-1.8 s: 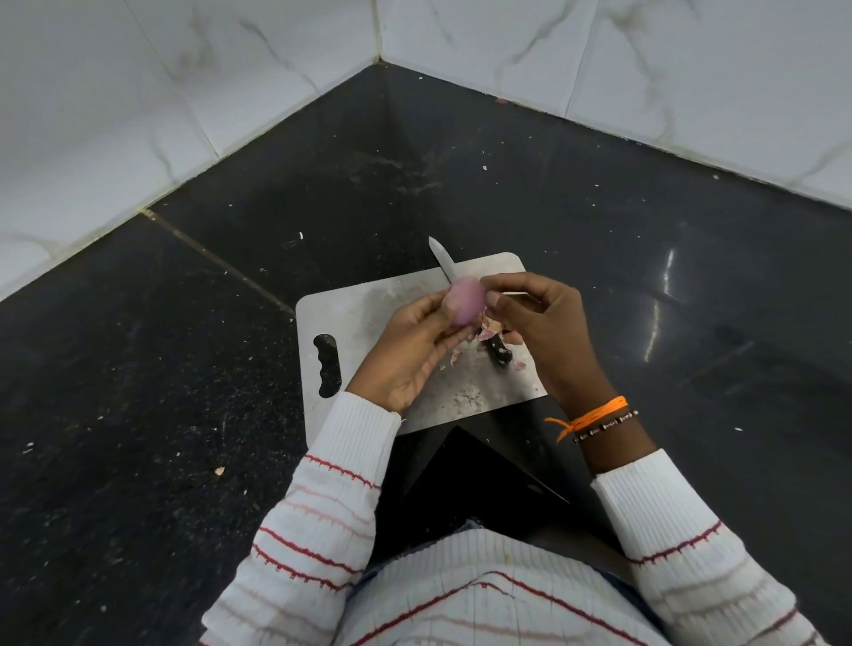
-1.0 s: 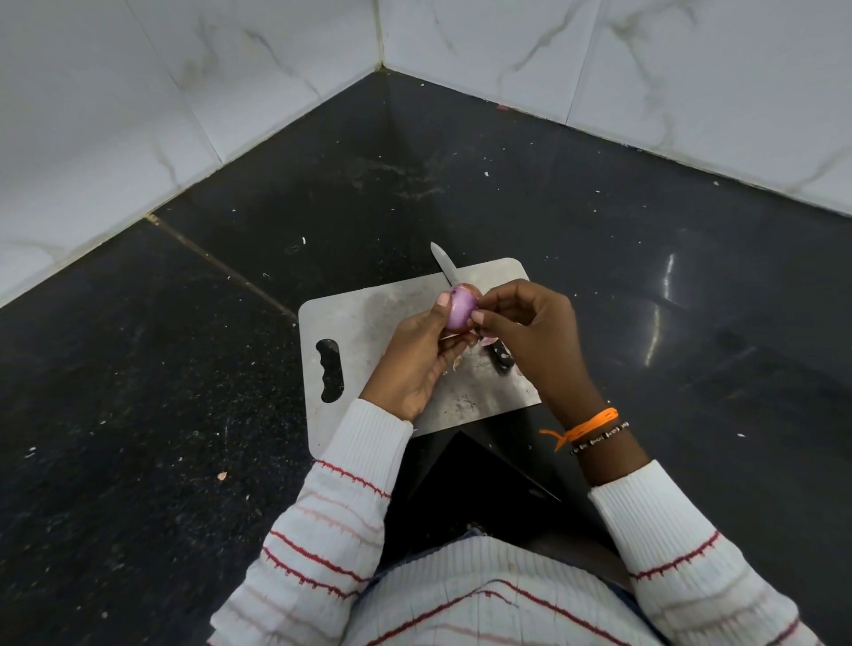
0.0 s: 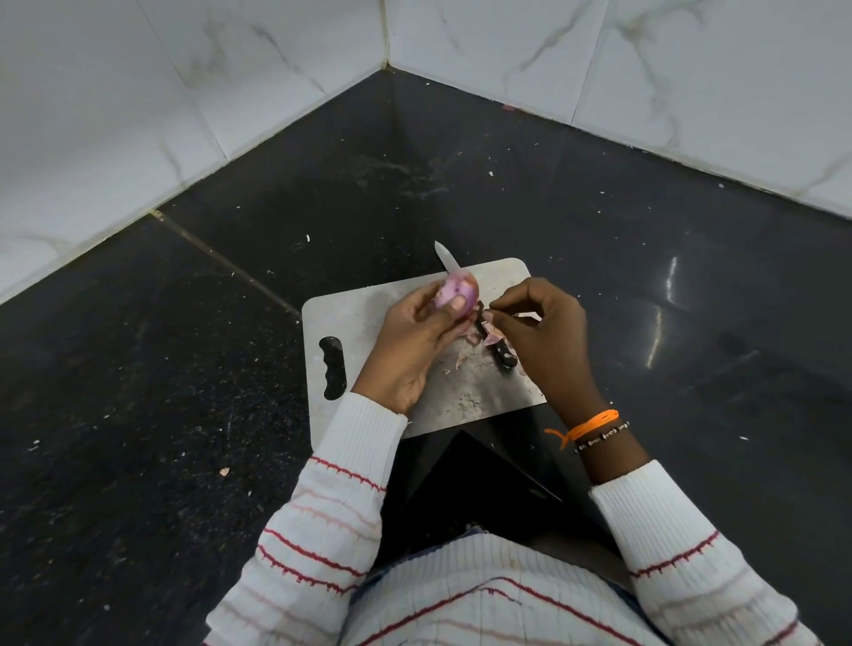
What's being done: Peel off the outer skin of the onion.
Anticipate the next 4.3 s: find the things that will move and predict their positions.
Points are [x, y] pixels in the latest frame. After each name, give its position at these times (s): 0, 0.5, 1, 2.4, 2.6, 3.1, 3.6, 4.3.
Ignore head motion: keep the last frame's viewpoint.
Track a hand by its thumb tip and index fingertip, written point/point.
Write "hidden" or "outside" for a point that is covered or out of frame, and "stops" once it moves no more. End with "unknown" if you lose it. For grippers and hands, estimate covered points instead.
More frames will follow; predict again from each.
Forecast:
small red onion: [458, 293] [462, 304] [463, 308] [457, 310] [463, 310] [463, 295] [464, 305] [464, 312]
left hand: [463, 298]/[462, 285] [478, 301]/[460, 277] [477, 312]/[460, 279] [481, 321]/[457, 277] [485, 321]/[464, 279] [458, 290]/[468, 281] [478, 326]/[463, 277] [490, 328]/[466, 281]
right hand: [488, 312]/[490, 308] [486, 300]/[484, 288] [492, 305]/[486, 300] [480, 301]/[480, 302] [495, 296]/[489, 301] [519, 317]/[511, 320] [495, 300]/[489, 290] [491, 306]/[489, 307]

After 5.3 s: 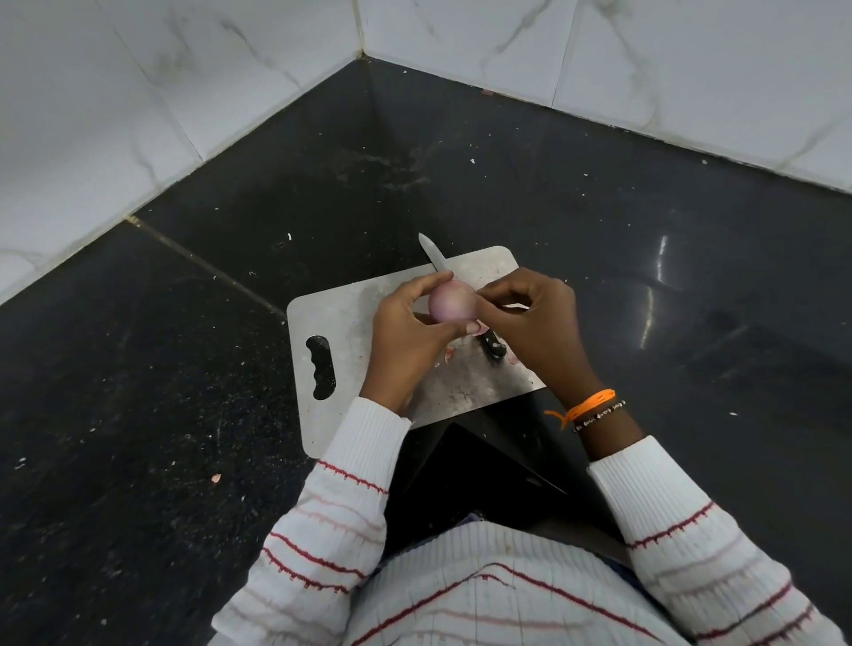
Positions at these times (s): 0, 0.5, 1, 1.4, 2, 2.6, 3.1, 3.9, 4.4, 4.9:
left hand: [481, 318]/[452, 273] [481, 315]/[456, 270] [483, 314]/[456, 267] [483, 310]/[453, 266] [427, 273]/[449, 279] [430, 276]/[460, 282] [436, 273]/[462, 280] [445, 280]/[465, 283] stops
right hand: [476, 298]/[473, 298] [487, 289]/[481, 289] [486, 287]/[484, 286] [480, 285]/[481, 286] [494, 311]/[497, 315] [470, 284]/[475, 279] [487, 285]/[482, 278] [486, 285]/[480, 275] [484, 287]/[478, 272] [498, 282]/[488, 279]

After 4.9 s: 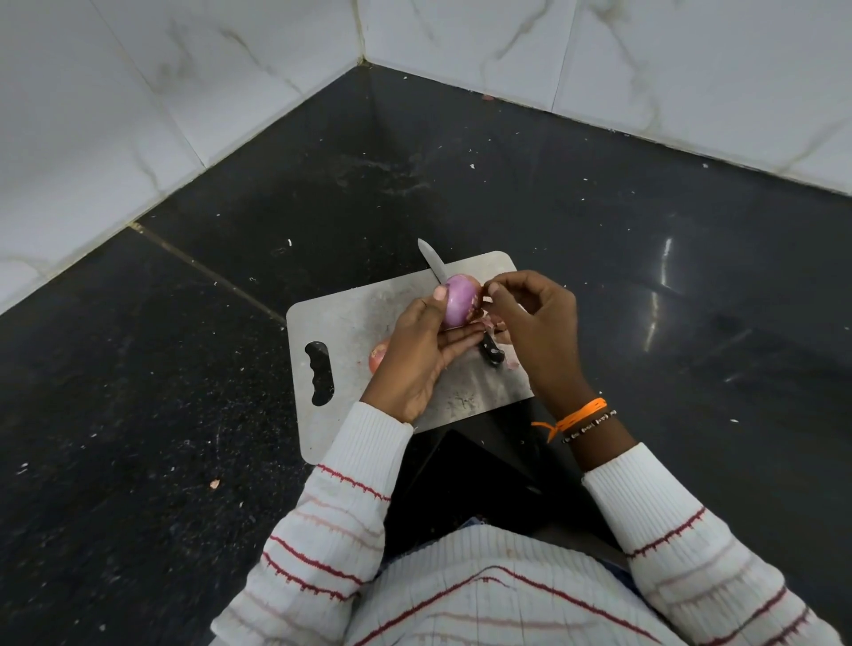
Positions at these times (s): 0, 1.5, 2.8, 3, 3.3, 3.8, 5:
left hand: [441, 289]/[460, 293] [440, 299]/[457, 304] [449, 302]/[470, 306] [447, 299]/[466, 305] [447, 300]/[462, 306] [454, 302]/[468, 309] [436, 298]/[460, 305]
right hand: [495, 288]/[485, 286] [481, 298]/[473, 291] [491, 301]/[485, 297] [499, 294]/[489, 287] [485, 301]/[481, 291] [488, 304]/[490, 304] [521, 296]/[508, 296]

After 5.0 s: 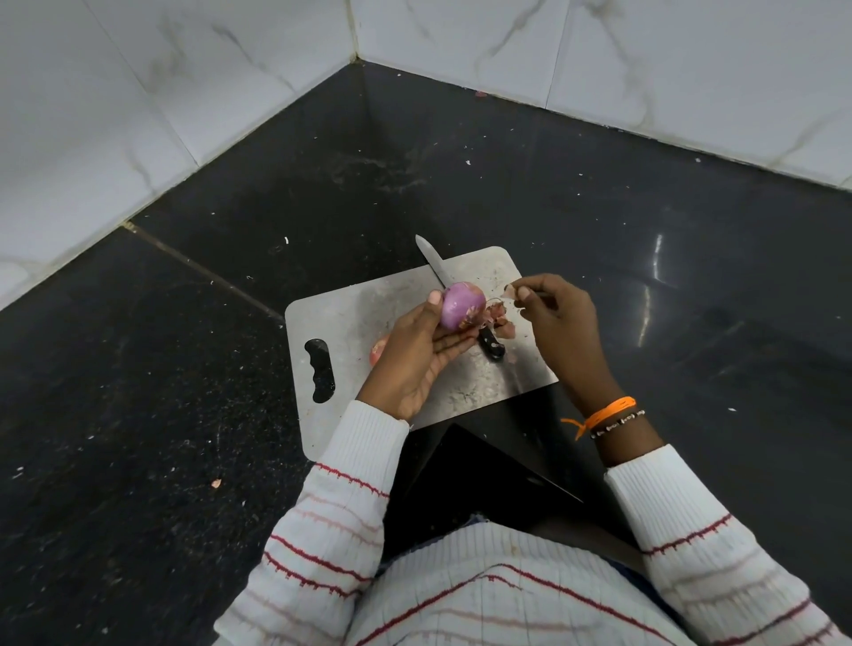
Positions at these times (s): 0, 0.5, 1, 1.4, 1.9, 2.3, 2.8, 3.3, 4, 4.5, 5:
small red onion: [462, 306] [466, 309] [469, 313] [476, 314] [475, 321] [473, 314] [470, 325] [462, 313] [457, 315] [463, 311] [448, 302]
left hand: [437, 293]/[460, 299] [449, 294]/[467, 297] [452, 295]/[469, 302] [463, 307]/[477, 302] [480, 329]/[485, 293] [477, 301]/[466, 295] [469, 329]/[468, 306] [466, 317]/[461, 295] [473, 333]/[459, 287] [456, 310]/[464, 292] [420, 292]/[448, 296]
right hand: [521, 290]/[508, 289] [488, 298]/[483, 285] [487, 301]/[482, 295] [501, 295]/[494, 294] [505, 292]/[497, 294] [489, 293]/[485, 294] [493, 292]/[494, 299] [512, 306]/[500, 298] [482, 309]/[479, 305] [497, 306]/[491, 300] [507, 312]/[502, 306]

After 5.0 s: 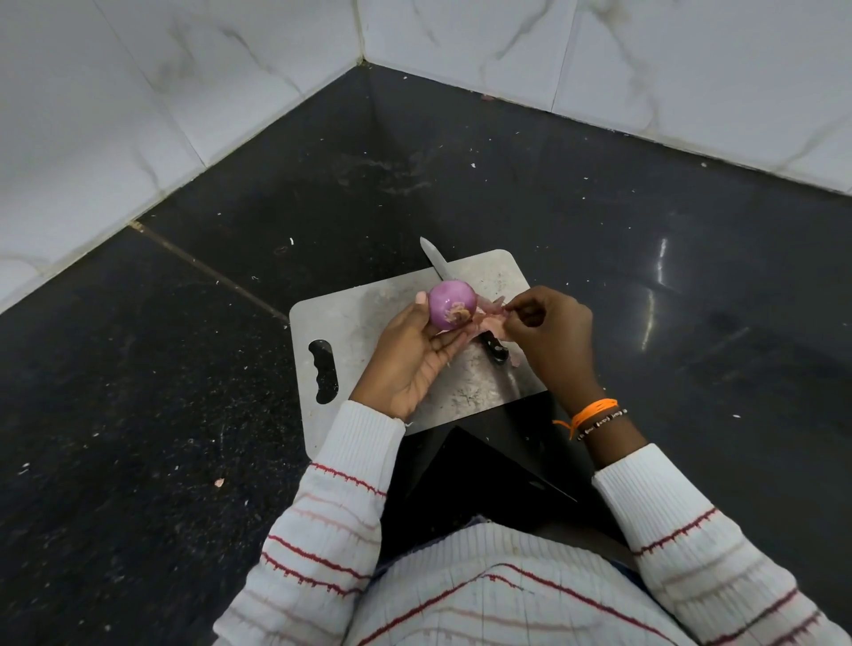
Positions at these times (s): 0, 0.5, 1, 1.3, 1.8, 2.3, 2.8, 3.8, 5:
left hand: [423, 295]/[451, 299] [448, 304]/[460, 301] [464, 312]/[461, 290] [470, 315]/[468, 288] [468, 322]/[474, 289] [466, 316]/[469, 291] [463, 320]/[470, 297] [457, 312]/[467, 300] [451, 294]/[458, 298]
right hand: [511, 316]/[506, 309] [498, 290]/[482, 284] [481, 299]/[478, 291] [497, 299]/[484, 287] [480, 327]/[481, 301] [479, 318]/[476, 295] [488, 311]/[483, 314] [493, 309]/[484, 312] [475, 301]/[476, 295]

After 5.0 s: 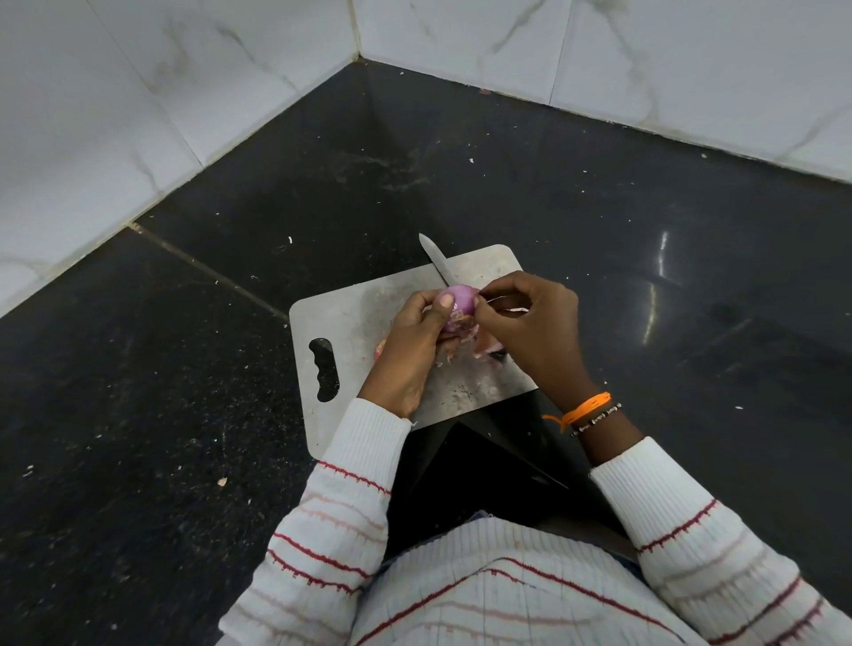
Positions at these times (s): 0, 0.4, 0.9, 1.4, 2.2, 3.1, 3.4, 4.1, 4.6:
left hand: [451, 289]/[458, 294] [444, 290]/[454, 297] [439, 286]/[461, 299] [436, 285]/[455, 287] [462, 297]/[466, 290] [462, 291]/[462, 280] [461, 291]/[465, 282] [464, 295]/[464, 285] [466, 300]/[461, 291]
right hand: [474, 296]/[476, 291] [507, 287]/[488, 294] [467, 290]/[477, 290] [506, 294]/[488, 286] [478, 298]/[478, 294] [496, 270]/[492, 281] [497, 282]/[497, 291] [482, 293]/[480, 286] [489, 289]/[486, 288]

